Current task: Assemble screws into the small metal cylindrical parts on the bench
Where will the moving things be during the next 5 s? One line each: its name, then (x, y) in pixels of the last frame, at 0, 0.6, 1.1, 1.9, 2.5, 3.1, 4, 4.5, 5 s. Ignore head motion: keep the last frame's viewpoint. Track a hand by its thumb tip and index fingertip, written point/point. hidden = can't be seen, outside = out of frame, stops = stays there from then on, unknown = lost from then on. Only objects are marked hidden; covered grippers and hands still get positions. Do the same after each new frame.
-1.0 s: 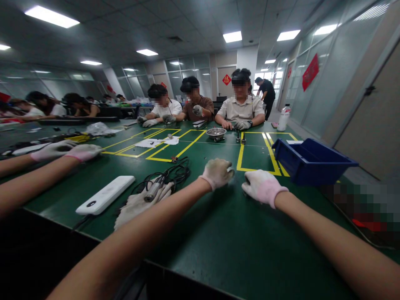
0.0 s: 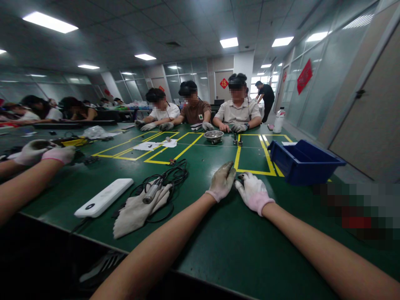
left hand: (235, 172)/(236, 163) (247, 178)/(251, 175) (241, 178)/(242, 180) (244, 196)/(244, 187) (244, 191)/(243, 186) (243, 191)/(243, 185) (245, 191)/(242, 185) (243, 191)/(242, 185) (238, 180)/(242, 172)
right hand: (237, 181)/(240, 179) (237, 192)/(241, 184) (244, 179)/(242, 172) (238, 182)/(239, 181) (241, 179)/(242, 179) (241, 179)/(241, 178) (239, 181)/(241, 180) (241, 179)/(242, 179) (240, 182)/(240, 180)

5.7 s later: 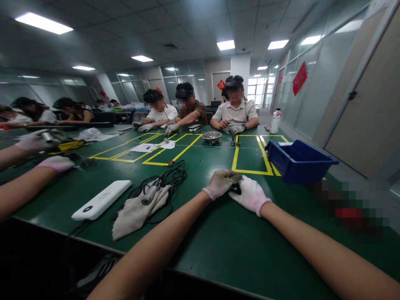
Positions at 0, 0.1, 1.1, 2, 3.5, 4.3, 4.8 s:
small dark metal cylindrical part: (236, 187) (235, 187) (235, 176) (233, 180) (234, 187) (228, 180) (234, 185)
left hand: (241, 177)/(242, 176) (241, 177)/(242, 176) (239, 181)/(234, 185) (240, 188)/(235, 183) (236, 188)/(235, 182) (230, 182)/(227, 180) (237, 188)/(236, 185)
right hand: (231, 192)/(234, 182) (231, 191)/(236, 182) (239, 188)/(235, 167) (243, 186)/(233, 169) (241, 190)/(238, 189) (239, 183)/(236, 179) (242, 187)/(238, 184)

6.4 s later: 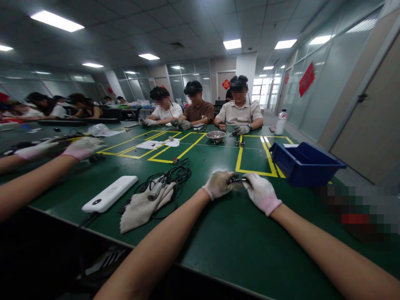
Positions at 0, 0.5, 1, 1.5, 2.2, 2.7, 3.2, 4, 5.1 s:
small dark metal cylindrical part: (236, 179) (244, 179) (245, 181) (240, 174) (238, 178) (240, 182) (239, 183) (239, 185) (239, 179)
left hand: (242, 187)/(240, 178) (246, 183)/(247, 177) (247, 185)/(246, 183) (241, 178)/(238, 176) (243, 180)/(240, 180) (245, 185)/(242, 183) (244, 186)/(243, 185) (245, 187)/(241, 184) (244, 185)/(244, 181)
right hand: (246, 182)/(244, 178) (249, 175)/(247, 181) (249, 175)/(253, 187) (249, 174)/(248, 171) (247, 178)/(244, 175) (246, 181)/(246, 182) (246, 182)/(246, 182) (245, 180)/(247, 186) (247, 179)/(246, 177)

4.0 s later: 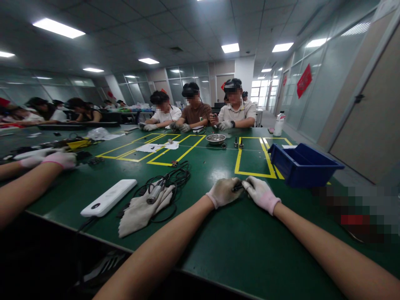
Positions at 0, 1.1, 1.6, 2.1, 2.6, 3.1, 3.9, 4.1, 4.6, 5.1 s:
right hand: (244, 182)/(246, 187) (246, 181)/(245, 179) (243, 183)/(240, 180) (242, 184)/(240, 178) (241, 186)/(240, 172) (242, 185)/(236, 174) (241, 188)/(238, 174) (241, 189)/(238, 174) (241, 189)/(238, 173) (242, 183)/(240, 177)

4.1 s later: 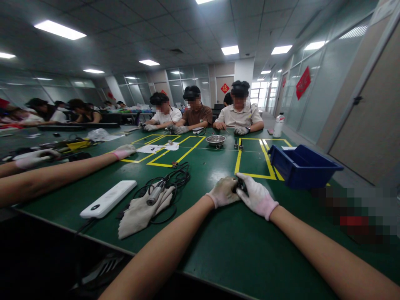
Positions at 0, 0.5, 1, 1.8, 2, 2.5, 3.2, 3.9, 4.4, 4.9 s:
left hand: (243, 195)/(239, 189) (244, 194)/(239, 189) (244, 195)/(240, 191) (243, 191)/(238, 185) (241, 190)/(237, 184) (233, 187)/(236, 179) (246, 194)/(249, 187) (244, 190)/(244, 186) (238, 181)/(235, 182) (242, 185)/(242, 183)
right hand: (240, 190)/(238, 175) (241, 190)/(238, 174) (242, 184)/(240, 178) (242, 187)/(238, 175) (241, 186)/(239, 175) (241, 189)/(243, 188) (247, 190)/(249, 188) (247, 187)/(243, 183) (245, 188)/(240, 173) (245, 185)/(242, 180)

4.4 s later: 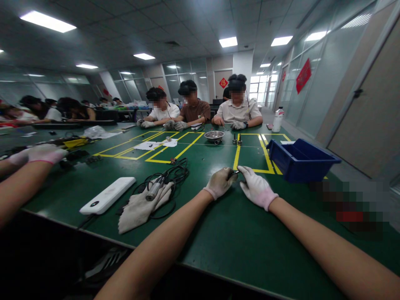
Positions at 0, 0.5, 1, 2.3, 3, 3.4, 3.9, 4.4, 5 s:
small dark metal cylindrical part: (235, 172) (239, 175) (236, 178) (236, 177) (234, 178) (235, 182) (233, 171) stops
left hand: (237, 176)/(234, 176) (240, 180)/(240, 178) (241, 186)/(239, 175) (240, 182)/(238, 176) (240, 185)/(237, 170) (243, 190)/(238, 180) (236, 170)/(236, 167) (240, 179)/(235, 166) (236, 176)/(235, 165)
right hand: (243, 182)/(238, 168) (244, 179)/(241, 174) (245, 178)/(243, 176) (244, 180)/(241, 178) (245, 180)/(242, 178) (242, 182)/(240, 183) (247, 172)/(246, 173) (243, 180)/(241, 178) (244, 179)/(240, 175)

